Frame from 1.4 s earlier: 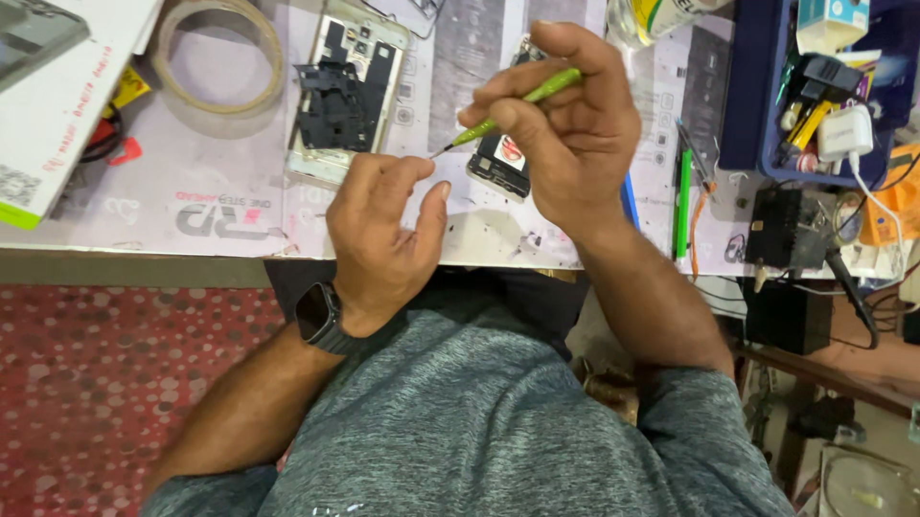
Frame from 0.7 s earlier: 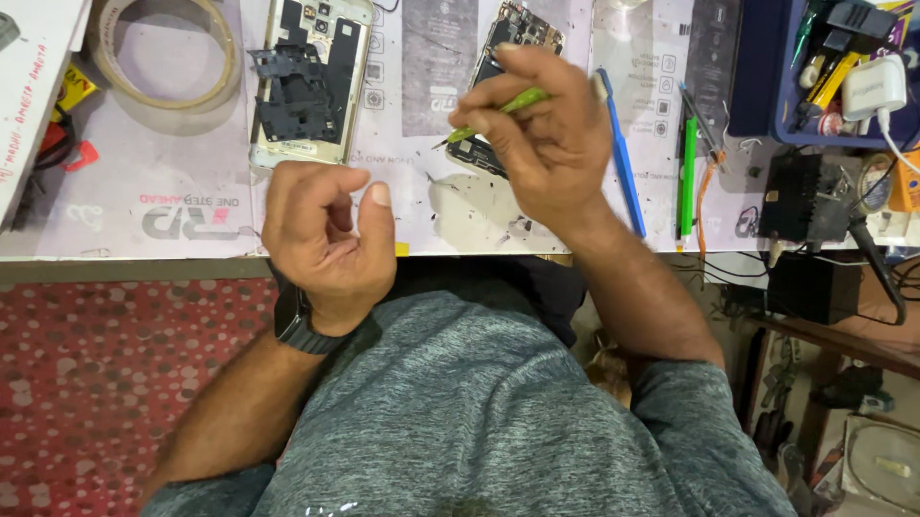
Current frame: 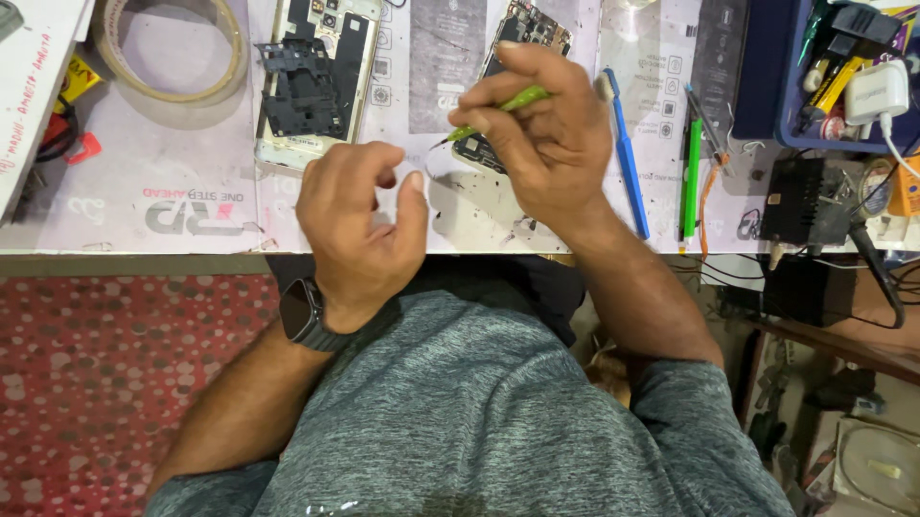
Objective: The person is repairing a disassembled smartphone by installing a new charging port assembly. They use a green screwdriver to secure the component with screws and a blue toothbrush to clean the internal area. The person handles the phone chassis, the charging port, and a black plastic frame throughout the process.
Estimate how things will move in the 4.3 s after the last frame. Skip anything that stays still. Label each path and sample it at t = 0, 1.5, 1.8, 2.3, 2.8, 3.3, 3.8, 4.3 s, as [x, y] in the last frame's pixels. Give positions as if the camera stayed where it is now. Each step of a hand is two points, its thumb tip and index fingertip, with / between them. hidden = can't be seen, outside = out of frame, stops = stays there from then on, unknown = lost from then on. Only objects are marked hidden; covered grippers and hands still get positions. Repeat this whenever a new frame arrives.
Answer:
green screwdriver: [496, 115] [525, 134] [521, 139] [518, 152] [587, 156] [571, 150] [563, 155] [559, 151]
left hand: [412, 175]/[397, 155] [441, 174]/[430, 174] [442, 182]/[431, 180] [451, 187]/[436, 179] [476, 225]/[462, 149] [481, 239]/[460, 147] [485, 246]/[475, 161] [487, 247]/[474, 160]
right hand: [478, 113]/[510, 49] [508, 135]/[549, 63] [510, 136]/[552, 69] [508, 155]/[559, 91] [568, 156]/[637, 102] [549, 157]/[614, 106] [536, 165]/[588, 112] [530, 162]/[581, 106]

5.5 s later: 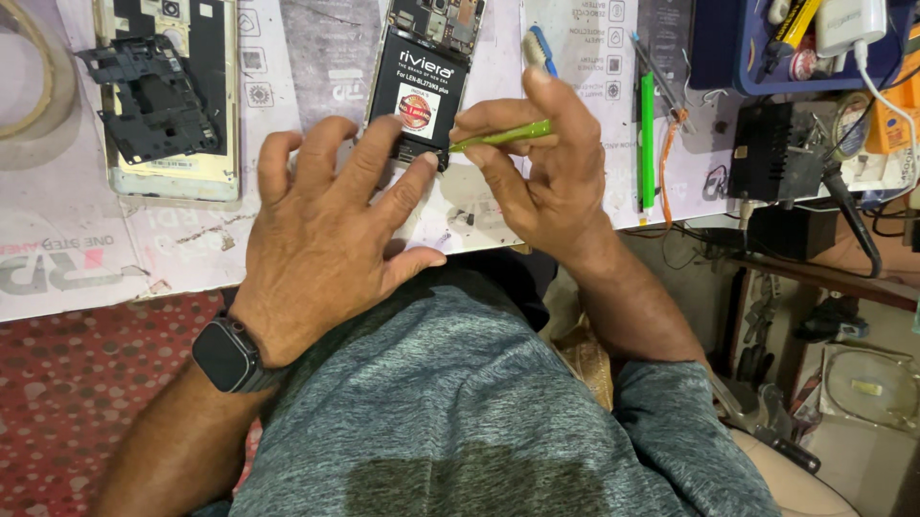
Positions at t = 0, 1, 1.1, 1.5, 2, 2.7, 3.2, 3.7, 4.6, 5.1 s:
green screwdriver: [500, 136] [510, 143] [509, 141] [508, 141] [497, 155] [477, 150] [490, 150] [484, 155] [497, 145] [492, 140]
right hand: [473, 150]/[540, 67] [483, 156]/[561, 90] [481, 156]/[559, 90] [481, 156]/[559, 93] [461, 153]/[524, 121] [458, 157]/[489, 113] [484, 148]/[493, 95] [471, 158]/[485, 120] [486, 138]/[494, 90] [480, 141]/[496, 82]

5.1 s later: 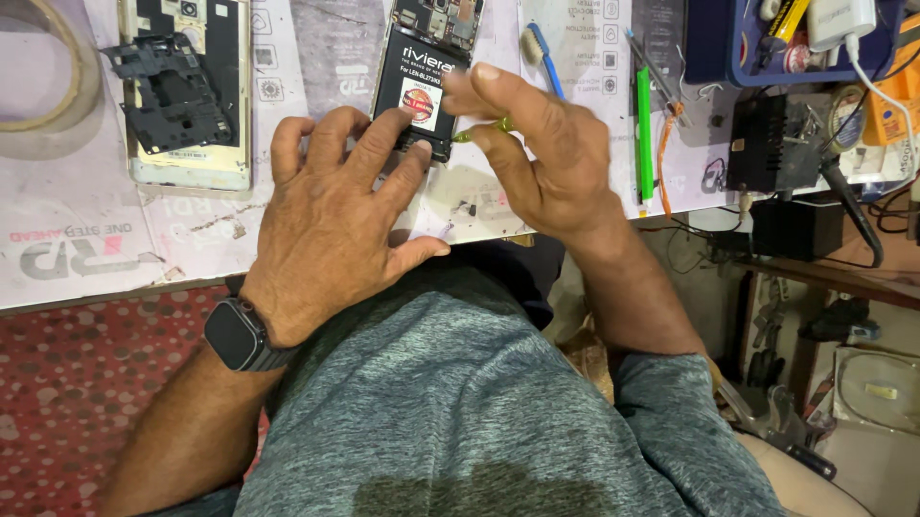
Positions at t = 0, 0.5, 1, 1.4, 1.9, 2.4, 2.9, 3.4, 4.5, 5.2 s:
green screwdriver: [486, 131] [477, 135] [477, 126] [490, 131] [500, 123] [494, 121] [494, 121] [497, 124] [500, 143] [525, 95]
left hand: [445, 256]/[420, 152] [443, 255]/[421, 151] [443, 255]/[419, 152] [441, 249]/[422, 152] [439, 235]/[425, 152] [436, 233]/[424, 151] [439, 236]/[425, 149] [437, 233]/[423, 148] [439, 260]/[423, 167] [433, 261]/[416, 172]
right hand: [475, 133]/[487, 74] [463, 138]/[476, 90] [473, 126]/[478, 73] [483, 130]/[486, 81] [471, 126]/[492, 66] [476, 119]/[491, 61] [486, 127]/[502, 63] [474, 121]/[492, 73] [502, 133]/[512, 78] [521, 83]/outside

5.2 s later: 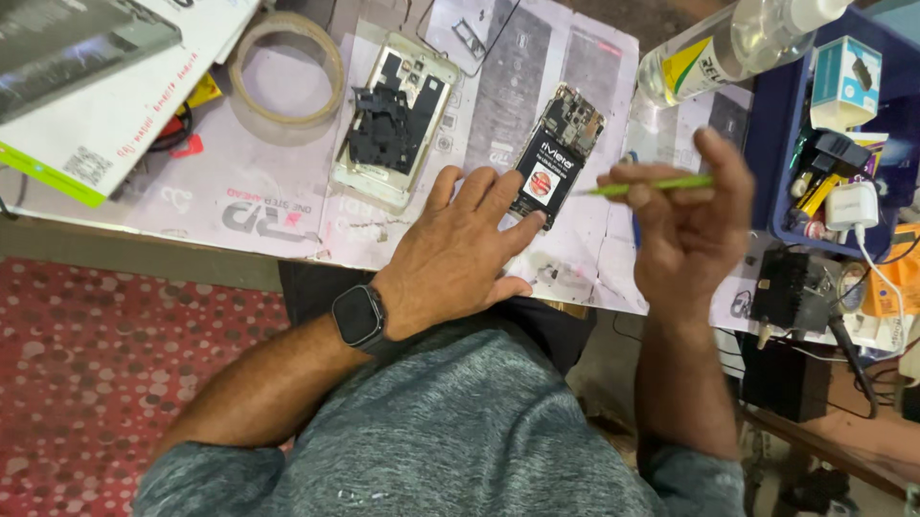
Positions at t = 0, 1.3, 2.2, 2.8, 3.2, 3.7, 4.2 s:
green screwdriver: [647, 185] [640, 213] [626, 218] [604, 214] [601, 213] [618, 217] [629, 210]
left hand: [524, 293]/[536, 221] [548, 302]/[536, 219] stops
right hand: [641, 178]/[695, 129] [629, 212]/[696, 178] [605, 221]/[669, 186] [591, 224]/[633, 195] [585, 220]/[612, 184] [589, 212]/[626, 179] [611, 206]/[660, 167]

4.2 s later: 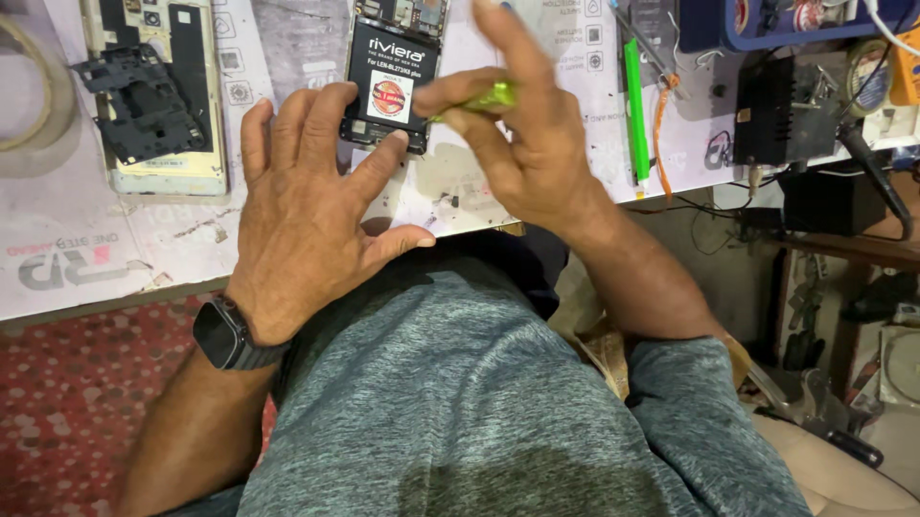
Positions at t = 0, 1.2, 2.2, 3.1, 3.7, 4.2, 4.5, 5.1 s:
green screwdriver: [479, 102] hidden [526, 219] [556, 225] [556, 265] [532, 281] [476, 268] [447, 234]
phone chassis with black battery: [394, 63] [422, 77] [409, 122] [445, 124] [438, 149] [430, 159] [415, 127] [410, 111]
left hand: [435, 240]/[394, 136] [405, 190]/[374, 99] [395, 172]/[380, 134] [447, 172]/[460, 143] [398, 192]/[390, 171] [391, 210]/[397, 189] [360, 198]/[369, 184] [351, 183]/[357, 159]
right hand: [461, 104]/[488, 23] [463, 11]/[469, 1] [430, 176]/[443, 129] [476, 173]/[482, 154] [479, 217]/[484, 196] [461, 229]/[470, 211] [442, 219]/[432, 203] [446, 205]/[419, 183]

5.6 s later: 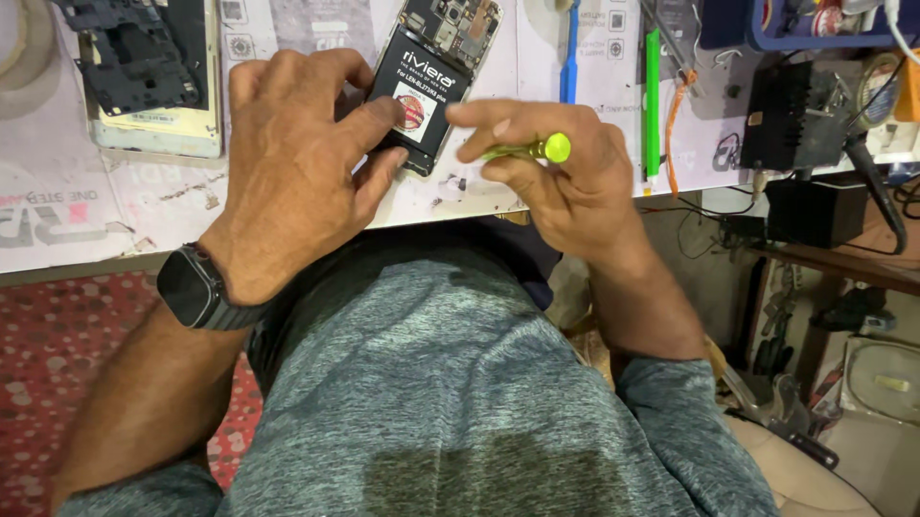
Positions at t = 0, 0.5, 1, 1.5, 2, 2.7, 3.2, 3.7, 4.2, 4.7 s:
green screwdriver: [520, 149] [486, 140] [485, 134] [485, 131] [476, 156] [453, 153] [459, 149] [487, 138] [467, 139] [474, 133]
right hand: [492, 155]/[505, 118] [475, 153]/[531, 103] [465, 150]/[521, 96] [466, 145]/[523, 94] [456, 169]/[472, 154] [458, 159]/[465, 131] [455, 155]/[470, 111] [454, 140]/[475, 84] [457, 141]/[464, 82] [466, 134]/[473, 70]

